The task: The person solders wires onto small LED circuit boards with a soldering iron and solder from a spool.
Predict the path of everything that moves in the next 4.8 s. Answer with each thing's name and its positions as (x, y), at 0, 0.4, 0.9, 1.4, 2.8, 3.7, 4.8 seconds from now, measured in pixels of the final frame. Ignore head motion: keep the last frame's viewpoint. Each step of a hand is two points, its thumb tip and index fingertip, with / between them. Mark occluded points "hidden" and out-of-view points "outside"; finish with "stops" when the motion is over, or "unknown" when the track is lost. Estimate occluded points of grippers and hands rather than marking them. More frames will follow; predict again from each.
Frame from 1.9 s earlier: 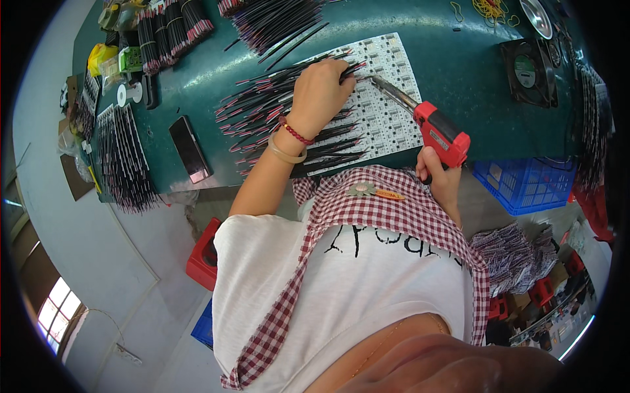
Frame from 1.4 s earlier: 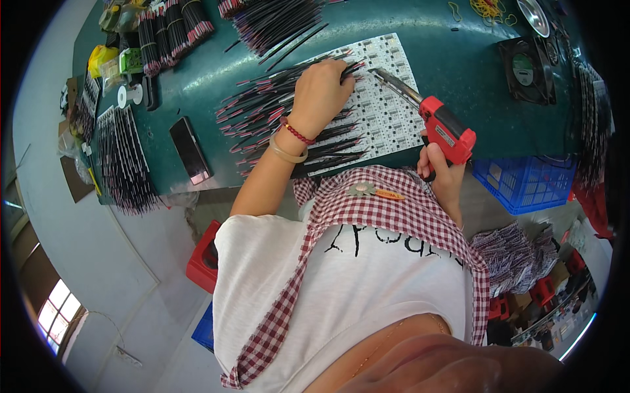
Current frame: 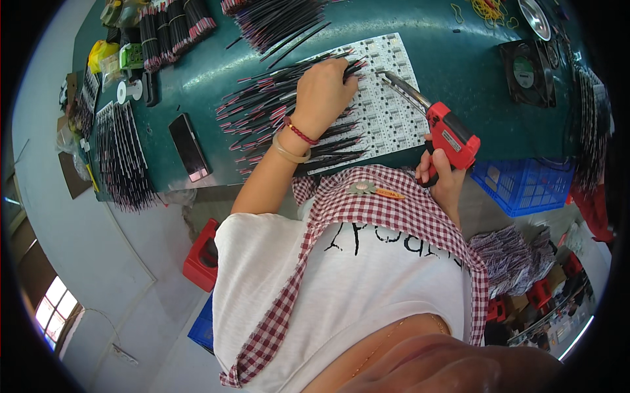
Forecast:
red soldering gun: (444, 124) (438, 125) (431, 131) (450, 136) (442, 139) (434, 136) (435, 134)
bunch of black wires with red tips: (350, 69) (351, 69) (351, 69) (345, 65) (347, 87) stops
left hand: (355, 78)/(343, 74) (354, 78)/(348, 66) (354, 77)/(348, 69) (346, 74)/(338, 69) (354, 91)/(343, 89) (361, 91)/(345, 93) (359, 89)/(345, 91)
right hand: (435, 148)/(427, 136) (431, 149)/(423, 140) (421, 154)/(415, 156) (438, 157)/(431, 142) (433, 162)/(427, 148) (428, 159)/(422, 149) (427, 159)/(421, 153)

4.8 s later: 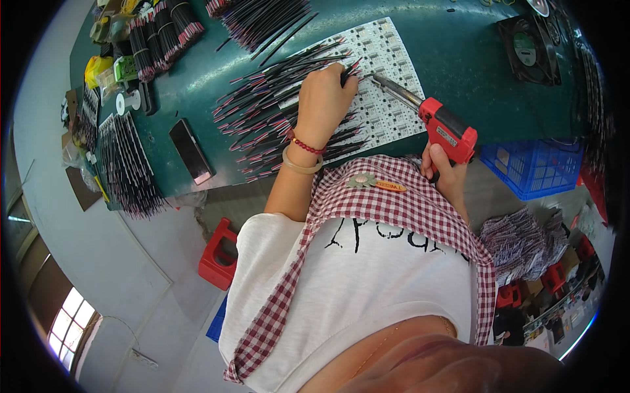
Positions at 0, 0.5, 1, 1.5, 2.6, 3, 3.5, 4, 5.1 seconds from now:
red soldering gun: (437, 119) (448, 119) (439, 124) (446, 129) (453, 136) (459, 139) (442, 137) (436, 139) (440, 142)
bunch of black wires with red tips: (345, 75) (348, 74) (348, 73) (348, 72) (351, 73) (351, 87) stops
left hand: (354, 78)/(340, 82) (355, 79)/(340, 81) (355, 82)/(344, 78) (354, 80)/(342, 75) (358, 80)/(346, 75) (358, 86)/(351, 79) (361, 93)/(348, 91) stops
right hand: (431, 146)/(424, 140) (446, 144)/(436, 131) (431, 149)/(424, 146) (438, 152)/(432, 136) (442, 159)/(437, 141) (448, 161)/(443, 142) (433, 160)/(428, 149) (427, 164)/(424, 154) (430, 165)/(427, 158)

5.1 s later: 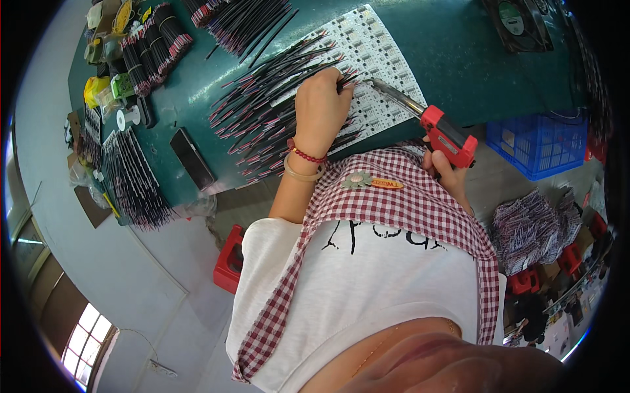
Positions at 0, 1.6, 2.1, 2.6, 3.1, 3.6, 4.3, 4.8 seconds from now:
red soldering gun: (439, 127) (540, 144) (509, 133) (477, 124) (446, 117) (440, 123) (444, 125) (440, 132)
bunch of black wires with red tips: (343, 84) (344, 82) (135, 142) (342, 90) (344, 92) stops
left hand: (352, 85)/(338, 86) (352, 85)/(341, 83) (149, 126)/(157, 118) (352, 91)/(344, 86) stops
right hand: (431, 151)/(427, 144) (538, 169)/(524, 140) unknown

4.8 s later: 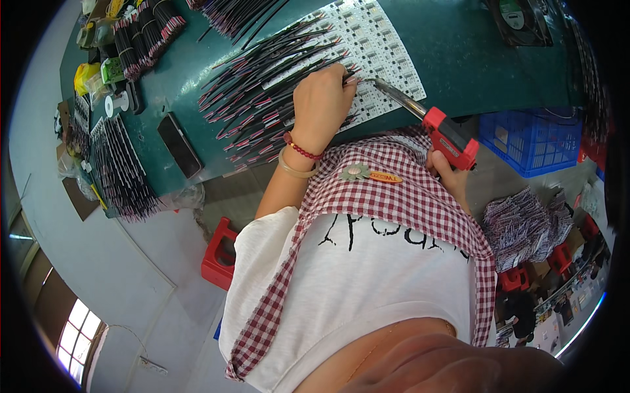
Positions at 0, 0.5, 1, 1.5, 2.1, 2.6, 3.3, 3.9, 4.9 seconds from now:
red soldering gun: (441, 127) (443, 129) (450, 135) (459, 138) (446, 138) (443, 141) (448, 143) (451, 145) (446, 149)
bunch of black wires with red tips: (346, 80) (349, 78) (349, 78) (343, 79) (353, 104) (355, 102) (354, 99) (355, 96) (356, 91)
left hand: (356, 79)/(343, 79) (357, 80)/(346, 78) (358, 79)/(344, 82) (348, 80)/(344, 75) (361, 96)/(351, 100) (361, 94)/(350, 99) (361, 93)/(352, 98) (363, 92)/(350, 99) (366, 95)/(350, 98)
right hand: (432, 153)/(431, 152) (435, 155)/(433, 150) (434, 159)/(432, 150) (447, 160)/(442, 140) (436, 163)/(433, 150) (432, 168)/(431, 157) (437, 168)/(436, 158) (437, 170)/(435, 159) (434, 172)/(435, 162)

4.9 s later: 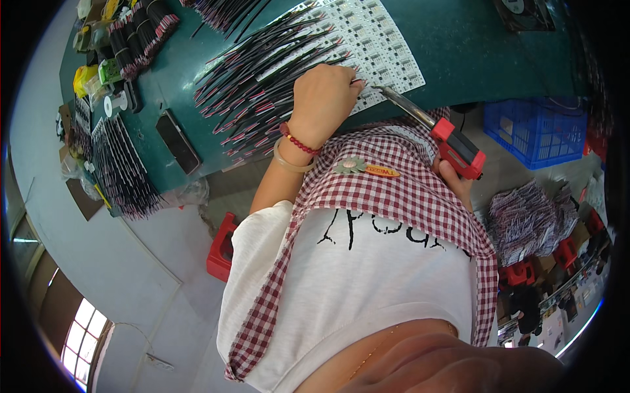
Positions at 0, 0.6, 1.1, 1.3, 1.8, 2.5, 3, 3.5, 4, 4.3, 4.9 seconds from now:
red soldering gun: (448, 139) (470, 138) (464, 144) (461, 143) (452, 140) (459, 144) (452, 145) (454, 148) (459, 153) (452, 150) (481, 136)
bunch of black wires with red tips: (352, 81) (329, 93) (356, 99) (356, 100) (360, 98) (362, 97) (362, 97) (362, 98) (363, 98) hidden hidden
left hand: (363, 84)/(347, 88) (335, 98)/(332, 90) (365, 106)/(358, 99) stops
right hand: (437, 163)/(437, 153) (459, 160)/(452, 141) (455, 166)/(448, 147) (452, 166)/(445, 147) (441, 166)/(440, 158) (448, 169)/(445, 153) (444, 168)/(443, 163) (445, 172)/(443, 161) (442, 176)/(441, 165) (441, 174)/(443, 162) (467, 158)/(460, 136)

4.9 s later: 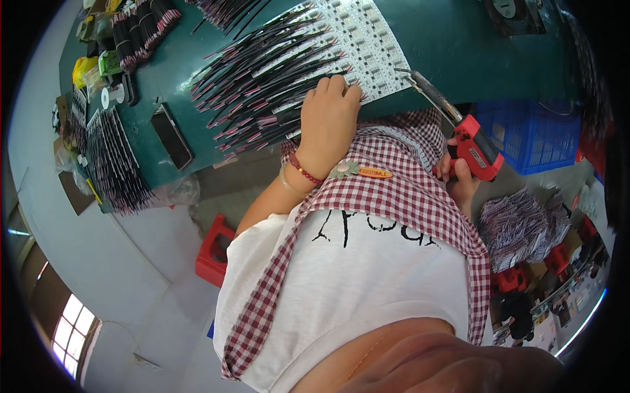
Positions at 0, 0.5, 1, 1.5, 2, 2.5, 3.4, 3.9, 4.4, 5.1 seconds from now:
red soldering gun: (471, 138) (489, 118) (504, 116) (504, 104) (443, 39) (417, 25) (423, 29) (417, 33) (439, 38) (427, 48)
bunch of black wires with red tips: hidden outside outside outside (294, 3) outside outside outside (316, 3) (311, 13)
left hand: (357, 105)/(355, 100) (267, 2)/outside outside outside (309, 13)/(297, 8) (316, 9)/(307, 6) (319, 9)/(309, 7) (320, 6)/(310, 5) (319, 9)/(308, 5) (322, 18)/(313, 14)
right hand: (458, 159)/(451, 138) (477, 139)/(468, 118) (491, 134)/(483, 114) (493, 125)/(481, 103) (443, 64)/(431, 54) (417, 53)/(408, 50) (422, 56)/(413, 52) (416, 59)/(414, 72) (433, 64)/(423, 58) (425, 74)/(415, 68)

